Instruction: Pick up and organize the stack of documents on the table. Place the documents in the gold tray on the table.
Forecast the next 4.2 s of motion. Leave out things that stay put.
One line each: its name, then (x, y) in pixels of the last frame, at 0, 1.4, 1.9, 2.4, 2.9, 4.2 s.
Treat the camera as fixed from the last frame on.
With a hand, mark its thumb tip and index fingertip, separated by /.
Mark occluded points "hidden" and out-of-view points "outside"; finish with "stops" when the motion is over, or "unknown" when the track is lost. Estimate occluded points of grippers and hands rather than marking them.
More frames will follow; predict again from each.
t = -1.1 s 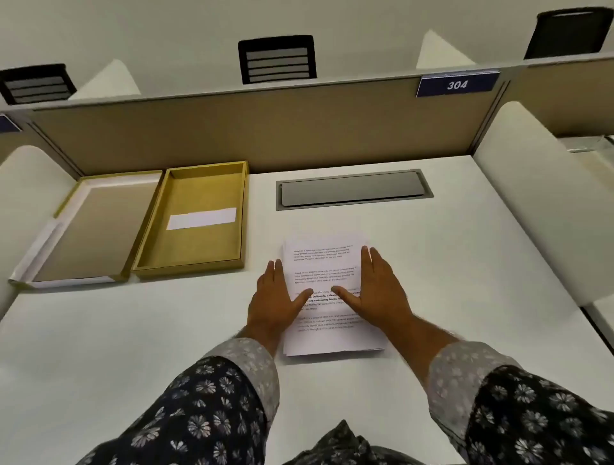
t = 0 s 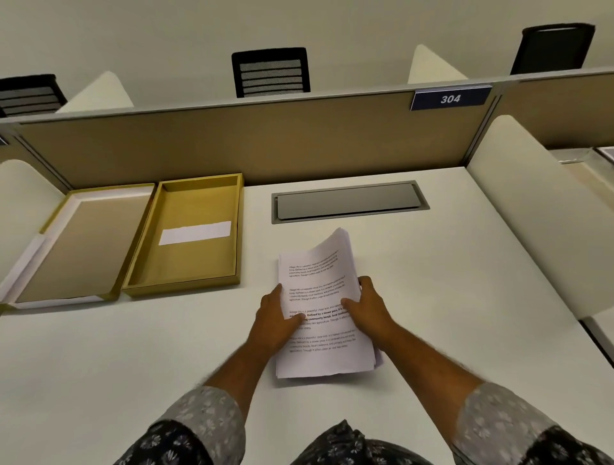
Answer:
stack of printed documents: (321, 305) (318, 278) (192, 246) (143, 218) (150, 221) (109, 217)
left hand: (304, 312)/(276, 285) (297, 321)/(289, 298) (201, 294)/(195, 269) (161, 260)/(157, 241) (169, 260)/(167, 248) (85, 292)/(67, 301)
right hand: (342, 297)/(348, 283) (354, 331)/(344, 298) (260, 305)/(257, 270) (214, 267)/(212, 244) (214, 255)/(217, 241) (190, 254)/(205, 232)

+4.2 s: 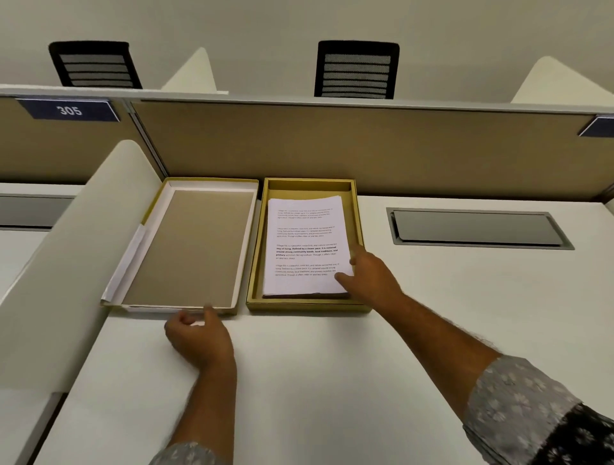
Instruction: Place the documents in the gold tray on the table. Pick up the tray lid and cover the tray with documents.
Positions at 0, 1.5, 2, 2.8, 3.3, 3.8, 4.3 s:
gold tray lid with white panel: (189, 244) (269, 222) (294, 237) (310, 238) (309, 244) stops
left hand: (209, 305)/(187, 312) (259, 327)/(244, 304) (244, 336)/(246, 310) (261, 292)/(251, 276) (277, 226)/(260, 211) (285, 219)/(266, 207) (282, 222)/(266, 214)
right hand: (332, 276)/(344, 250) (288, 262)/(298, 239) (357, 288)/(368, 272) (373, 300)/(373, 289) (353, 246)/(361, 223) (343, 229)/(358, 208) (345, 229)/(358, 209)

